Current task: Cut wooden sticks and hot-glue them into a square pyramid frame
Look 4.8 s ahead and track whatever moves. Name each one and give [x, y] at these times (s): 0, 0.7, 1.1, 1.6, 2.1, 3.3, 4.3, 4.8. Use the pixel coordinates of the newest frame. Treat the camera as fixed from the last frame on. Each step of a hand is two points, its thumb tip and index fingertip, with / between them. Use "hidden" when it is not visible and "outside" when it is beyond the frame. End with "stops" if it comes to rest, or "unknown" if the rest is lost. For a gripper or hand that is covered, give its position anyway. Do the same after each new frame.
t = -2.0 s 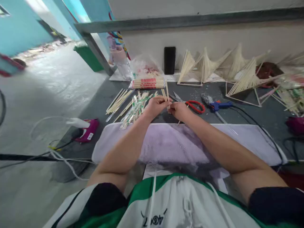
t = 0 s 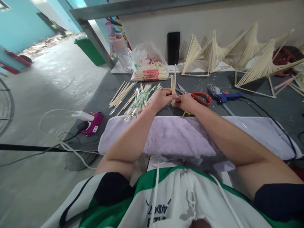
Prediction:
scissors with red and yellow handles: [194, 98] [194, 98] [194, 98] [194, 98] [194, 98] [196, 80] [188, 92] [185, 95]
bunch of wooden sticks: [174, 89] [172, 89] [172, 89] [173, 89] [174, 88] [157, 83] [159, 86] [163, 89]
left hand: [178, 96]/[175, 99] [173, 84]/[177, 81] [170, 75]/[178, 76] [173, 74]/[180, 79] [175, 75]/[178, 81] [164, 78]/[164, 86] [166, 77]/[164, 87] [172, 82]/[167, 91]

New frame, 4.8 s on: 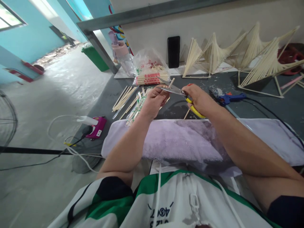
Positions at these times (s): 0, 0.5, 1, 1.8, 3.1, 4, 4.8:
scissors with red and yellow handles: [186, 98] [185, 98] [184, 99] [186, 100] [183, 103] stops
bunch of wooden sticks: [164, 92] [164, 94] [163, 94] [164, 95] [159, 102] stops
left hand: [172, 86]/[167, 94] [172, 89]/[168, 95] [167, 92]/[168, 96] [173, 93]/[168, 99] [170, 95]/[162, 98] stops
right hand: [190, 104]/[179, 94] [188, 105]/[178, 96] [188, 106]/[178, 98] [189, 106]/[180, 98] [187, 109]/[180, 103] stops

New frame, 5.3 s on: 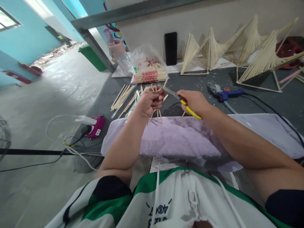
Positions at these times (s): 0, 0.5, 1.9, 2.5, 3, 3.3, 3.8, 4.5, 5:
scissors with red and yellow handles: [181, 100] [182, 100] [191, 97] [185, 97] [185, 97] [185, 97] [185, 97] [185, 97] [191, 98]
bunch of wooden sticks: [157, 100] [158, 100] [156, 97] [180, 101] [158, 82] [138, 94] [140, 98] [154, 100] [158, 97]
left hand: [166, 90]/[159, 94] [168, 90]/[161, 95] [166, 89]/[162, 93] [176, 105]/[179, 105] [163, 85]/[166, 86] [138, 80]/[141, 87] [129, 79]/[134, 85] [160, 87]/[157, 88] [160, 100]/[159, 99]
right hand: [184, 106]/[177, 100] [185, 105]/[177, 99] [193, 100]/[188, 85] [183, 105]/[182, 105] [179, 93]/[176, 92] [158, 55]/[154, 52] [160, 73]/[155, 75] [194, 90]/[189, 90] [198, 95]/[196, 90]

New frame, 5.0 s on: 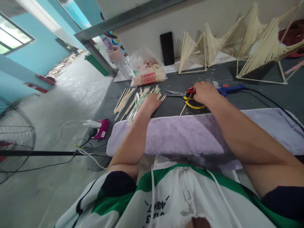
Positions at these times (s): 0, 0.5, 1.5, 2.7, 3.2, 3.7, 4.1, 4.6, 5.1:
scissors with red and yellow handles: [188, 97] [185, 94] [167, 108] stops
bunch of wooden sticks: [157, 98] [156, 97] hidden [167, 91] [175, 93] [173, 92] [170, 92] stops
single wooden stick: [185, 106] [185, 106] [186, 104] [189, 87] [187, 91] [184, 93] [182, 91] [179, 92] [180, 89]
right hand: [196, 94]/[195, 88] [195, 91]/[194, 90] [193, 96]/[189, 95] [202, 71]/[209, 71] [189, 78]/[193, 82] [181, 85]/[180, 73] [176, 91]/[173, 90] [175, 98]/[171, 95] [173, 93]/[171, 94]

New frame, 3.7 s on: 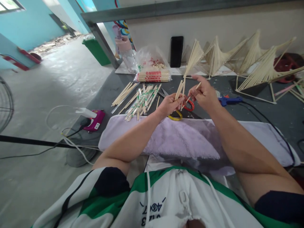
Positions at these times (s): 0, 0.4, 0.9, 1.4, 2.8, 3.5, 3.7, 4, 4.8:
bunch of wooden sticks: [179, 94] [176, 93] [174, 93] [174, 94] [198, 78] [181, 94] [175, 92] [168, 88] [169, 89]
single wooden stick: [191, 96] [188, 94] [184, 95] [188, 92] hidden hidden hidden hidden hidden
left hand: [185, 98]/[186, 99] [182, 94]/[182, 99] [180, 97]/[179, 98] [185, 95]/[180, 99] [181, 107]/[184, 106] [193, 88]/[187, 88] [184, 84]/[179, 84] [175, 79]/[172, 75] [176, 79]/[175, 77]
right hand: [190, 88]/[189, 77] [183, 93]/[179, 92] [179, 100]/[175, 97] [181, 95]/[176, 95] [191, 79]/[191, 85] [172, 103]/[178, 107] [174, 103]/[175, 107] [171, 115]/[170, 109] [167, 112]/[171, 113]

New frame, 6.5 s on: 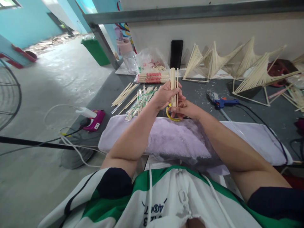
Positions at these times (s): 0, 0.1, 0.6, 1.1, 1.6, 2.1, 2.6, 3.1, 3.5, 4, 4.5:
bunch of wooden sticks: [174, 89] [174, 89] [176, 89] [177, 89] [184, 86] [181, 84] [176, 83] [174, 89] [174, 91] [173, 93] [171, 95]
single wooden stick: [157, 106] [157, 106] [157, 106] [157, 106] [157, 106] [166, 97] [171, 90] [170, 91] [170, 92] [168, 93] hidden
left hand: [183, 88]/[179, 86] [183, 88]/[179, 87] [185, 88]/[182, 86] [181, 86]/[180, 87] [157, 103]/[157, 100] [164, 93]/[163, 93] [169, 83]/[164, 81] [172, 85]/[168, 80] [172, 86]/[171, 81] [174, 86]/[171, 85] [178, 86]/[180, 85]
right hand: [170, 111]/[169, 113] [170, 109]/[169, 112] [170, 107]/[171, 113] [171, 108]/[175, 112] [176, 101]/[177, 105] [174, 101]/[175, 105] [169, 102]/[172, 105] [167, 107]/[170, 110] [168, 110]/[171, 113] [169, 110]/[171, 113] [168, 114]/[171, 116]

